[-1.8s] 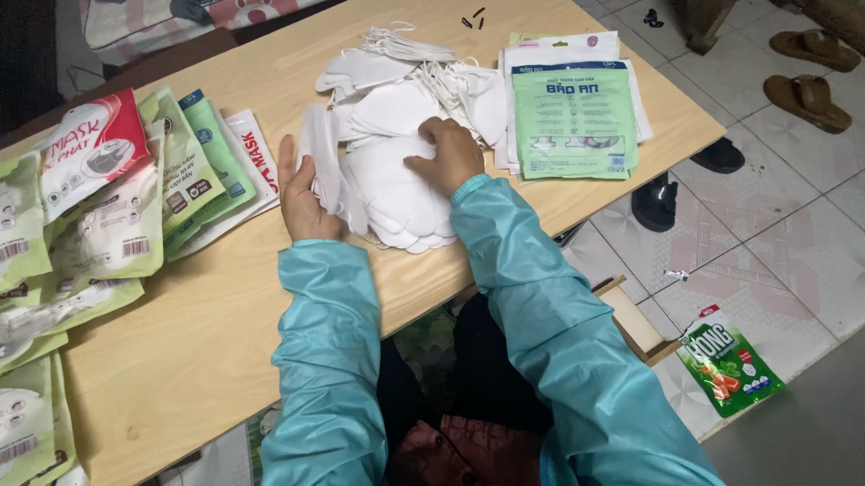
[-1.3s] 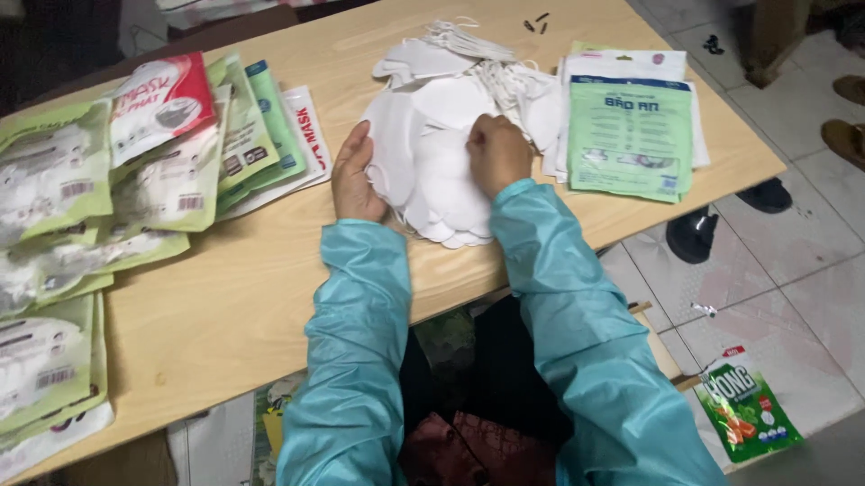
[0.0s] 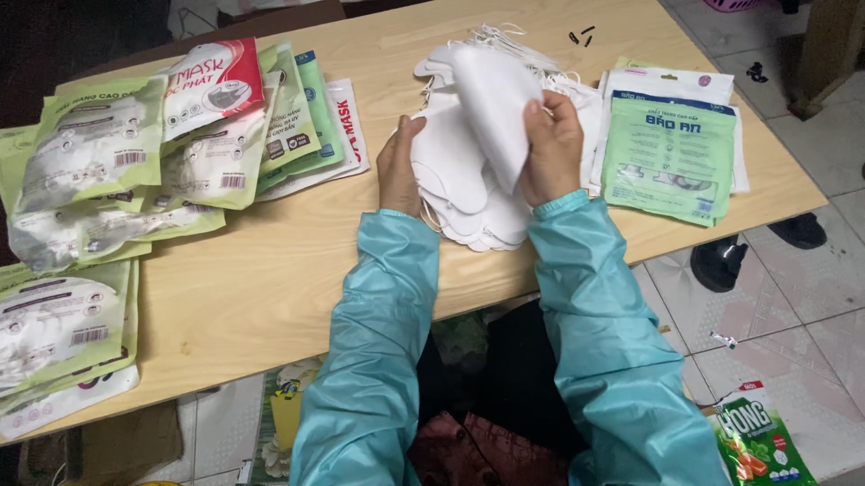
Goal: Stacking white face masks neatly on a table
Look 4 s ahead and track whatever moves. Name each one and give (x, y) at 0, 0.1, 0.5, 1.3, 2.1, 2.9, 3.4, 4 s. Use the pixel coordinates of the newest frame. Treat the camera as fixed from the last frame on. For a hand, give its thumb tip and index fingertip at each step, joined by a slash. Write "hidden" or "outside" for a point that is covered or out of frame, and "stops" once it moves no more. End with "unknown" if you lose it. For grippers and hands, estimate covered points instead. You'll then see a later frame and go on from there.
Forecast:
stack of white face masks: (446, 162) (444, 163) (455, 175) (434, 157) (436, 158) (453, 183) (416, 146) (412, 142)
white face mask: (493, 108) (504, 119) (459, 161) (428, 143) (432, 145) hidden hidden hidden
white face mask: hidden hidden hidden (484, 180) (487, 177) (456, 170) (415, 139) (411, 138)
white face mask: hidden hidden hidden hidden hidden hidden (484, 184) (519, 107)
left hand: (407, 118)/(423, 117) (406, 121)/(421, 122) (443, 136)/(439, 124) (405, 131)/(399, 114) (407, 130)/(403, 115) (450, 137)/(444, 135) (386, 134)/(351, 109) (380, 135)/(376, 122)
right hand: (534, 100)/(536, 95) (541, 96)/(540, 95) (495, 123)/(496, 117) (495, 151)/(499, 140) (507, 160)/(509, 153) (491, 127)/(497, 117) (501, 174)/(511, 147) (578, 102)/(580, 101)

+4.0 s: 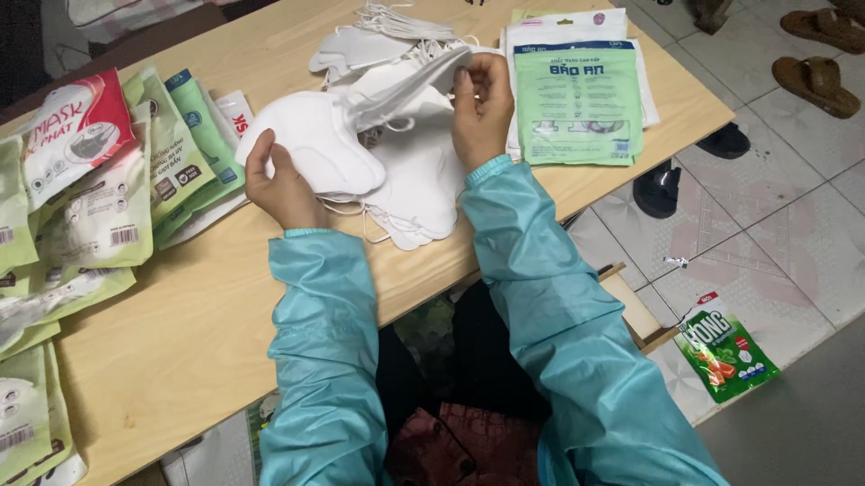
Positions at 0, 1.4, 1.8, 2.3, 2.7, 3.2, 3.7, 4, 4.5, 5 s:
stack of white face masks: (314, 146) (362, 171) (312, 145) (330, 152) (358, 172) (359, 179) (348, 169) (360, 172) (324, 147) (349, 156)
white face mask: (403, 88) (367, 153) (305, 135) (326, 138) hidden hidden hidden hidden hidden hidden
white face mask: hidden hidden (403, 173) (410, 101) (376, 129) (375, 131) (389, 100) (364, 151) (310, 124) (339, 142)
white face mask: hidden hidden hidden hidden hidden hidden hidden hidden (417, 177) (413, 106)
left hand: (275, 147)/(267, 133) (339, 139)/(333, 130) (285, 138)/(253, 123) (291, 143)/(286, 129) (329, 128)/(329, 122) (316, 129)/(331, 146) (303, 128)/(321, 154) (325, 129)/(330, 126) (263, 126)/(280, 122) (309, 131)/(307, 130)
right hand: (462, 70)/(464, 69) (417, 108)/(411, 100) (424, 163)/(434, 137) (461, 74)/(469, 80) (417, 98)/(426, 105) (418, 96)/(427, 98) (441, 75)/(449, 83) (398, 113)/(405, 110) (425, 163)/(429, 147) (456, 76)/(462, 72)

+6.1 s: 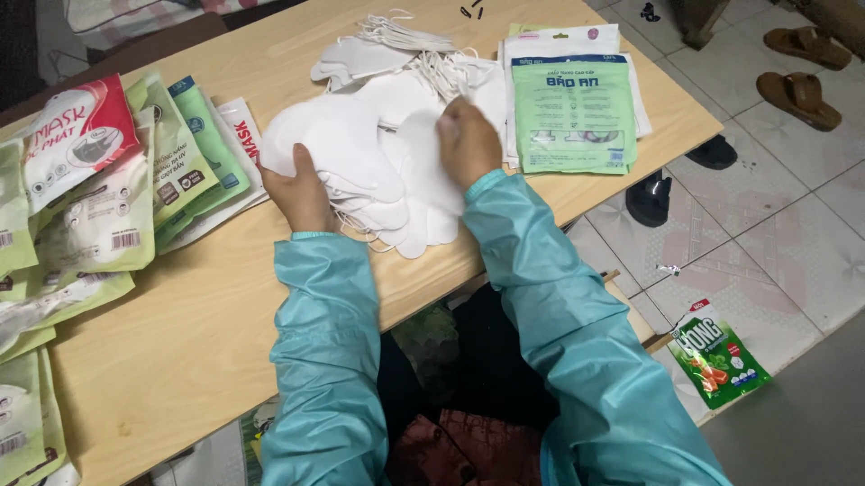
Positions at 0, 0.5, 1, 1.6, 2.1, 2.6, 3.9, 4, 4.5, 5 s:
stack of white face masks: (341, 165) (363, 181) (339, 167) (359, 170) (371, 181) (371, 174) (388, 188) (388, 188) (381, 190) (381, 190)
white face mask: (430, 162) (394, 142) (324, 137) (353, 150) hidden hidden hidden hidden hidden hidden
white face mask: hidden hidden (425, 177) (435, 111) (369, 163) (366, 160) hidden hidden hidden hidden
white face mask: hidden hidden hidden hidden hidden (440, 169) (390, 170) (392, 170) (378, 170) (371, 168)
left hand: (300, 143)/(269, 136) (313, 134)/(306, 120) (293, 148)/(260, 141) (326, 149)/(270, 116) (342, 147)/(294, 119) (331, 155)/(329, 140) (340, 133)/(347, 123) (354, 138)/(352, 130) (337, 136)/(337, 133) (320, 132)/(319, 120)
right hand: (442, 119)/(443, 115) (422, 109)/(429, 109) (430, 182)/(440, 155) (483, 85)/(488, 86) (417, 130)/(424, 123) (452, 144)/(456, 131) (404, 125)/(407, 119) (401, 129)/(404, 122) (395, 143)/(394, 116) (393, 151)/(401, 138)

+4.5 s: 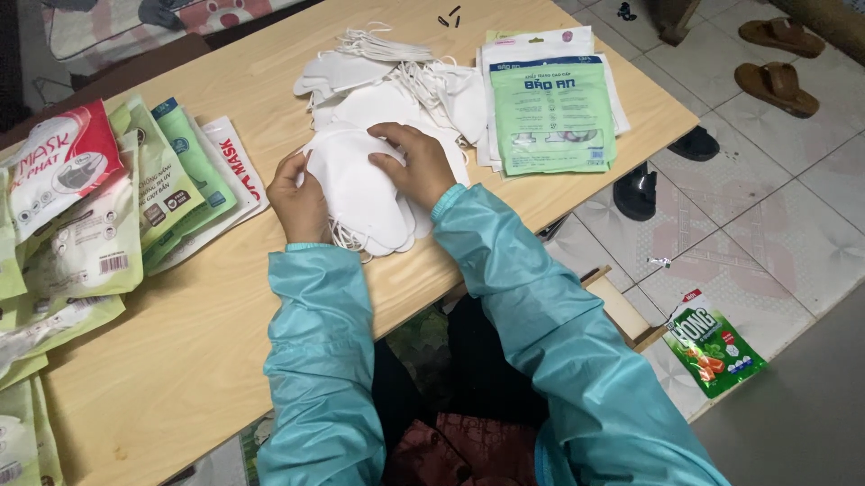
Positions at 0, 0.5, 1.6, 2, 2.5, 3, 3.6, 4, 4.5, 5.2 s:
white face mask: (357, 182) (351, 181) (347, 179) (336, 173) (353, 97) (354, 102) (347, 176) (355, 185) hidden hidden
white face mask: hidden hidden hidden hidden hidden hidden (421, 169) (420, 160) (386, 150) (355, 191)
left hand: (314, 151)/(314, 148) (297, 149)/(295, 136) (284, 156)/(285, 154) (269, 168)/(269, 167) (248, 161)/(274, 149) (309, 164)/(267, 146) (316, 166)/(293, 144) (336, 172)/(321, 152) (342, 166)/(340, 174) (323, 161)/(335, 159)
right hand: (372, 155)/(369, 128) (372, 162)/(380, 149) (380, 156)/(385, 146) (391, 133)/(393, 126) (410, 107)/(420, 110) (406, 117)/(409, 111) (424, 165)/(444, 140) (434, 146)/(444, 139) (426, 111)/(427, 108) (374, 163)/(387, 159)

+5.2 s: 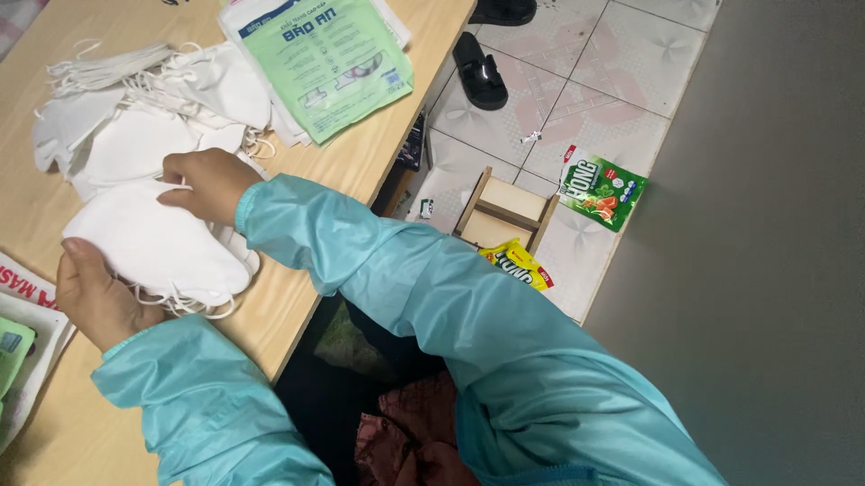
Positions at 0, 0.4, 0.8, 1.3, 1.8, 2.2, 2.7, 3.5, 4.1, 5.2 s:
stack of white face masks: (173, 257) (173, 257) (173, 257) (173, 257) (173, 257) (172, 243) (139, 138) (124, 170) (122, 162) (93, 158)
white face mask: (155, 243) (144, 230) (140, 237) (108, 227) (31, 272) (82, 264) (80, 272) (85, 262) (108, 286) (101, 316)
white face mask: hidden hidden hidden hidden hidden hidden hidden hidden (137, 185) (104, 188)
left hand: (67, 242)/(98, 226) (51, 245)/(73, 226) (75, 246)/(77, 246) (38, 259)/(56, 263) outside (60, 287)/(70, 266) (41, 279)/(51, 255) (74, 274)/(62, 252) (87, 244)/(105, 225) (69, 236)/(71, 243)
right hand: (163, 201)/(178, 188) (146, 181)/(164, 176) (146, 168)/(148, 168) (147, 161)/(157, 163) (175, 217)/(210, 192) (161, 258)/(164, 187) (192, 140)/(182, 58) (181, 92)/(190, 88) (203, 87)/(215, 91) (191, 115)/(188, 80)

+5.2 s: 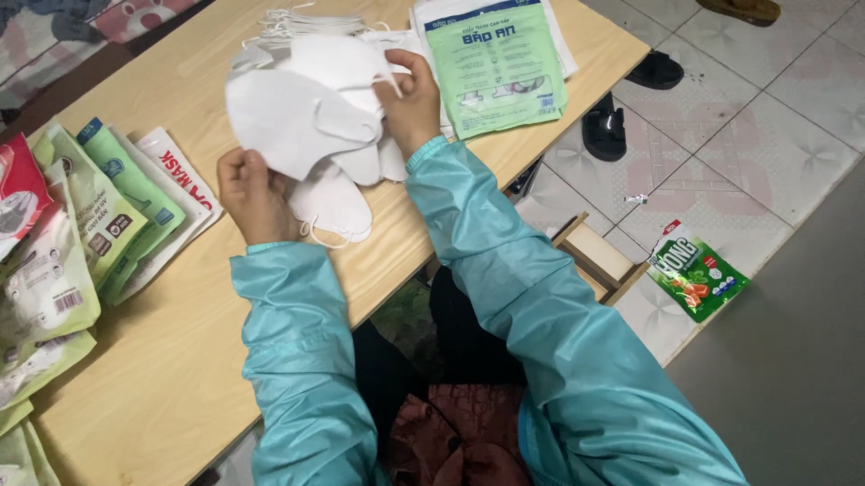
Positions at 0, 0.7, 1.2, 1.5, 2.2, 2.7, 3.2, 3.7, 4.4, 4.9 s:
stack of white face masks: (331, 94) (343, 114) (331, 118) (348, 109) stops
white face mask: (291, 121) (256, 148) (269, 151) (285, 136) (289, 151) (315, 176) (289, 168) (287, 167) (296, 170) (287, 166)
left hand: (252, 150)/(249, 156) (225, 164)/(201, 162) (240, 152)/(238, 145) (244, 146)/(257, 135) (207, 154)/(202, 138) (288, 166)/(259, 132) (264, 167)/(254, 151) (261, 166)/(251, 152) (267, 152)/(258, 149) (259, 160)/(197, 135)
right hand: (376, 84)/(386, 54) (370, 81)/(373, 62) (361, 82)/(364, 65) (328, 109)/(325, 69) (316, 117)/(307, 101) (349, 96)/(354, 73) (375, 125)/(378, 113) (388, 83)/(380, 76) (358, 111)/(358, 94) (375, 123)/(380, 102)

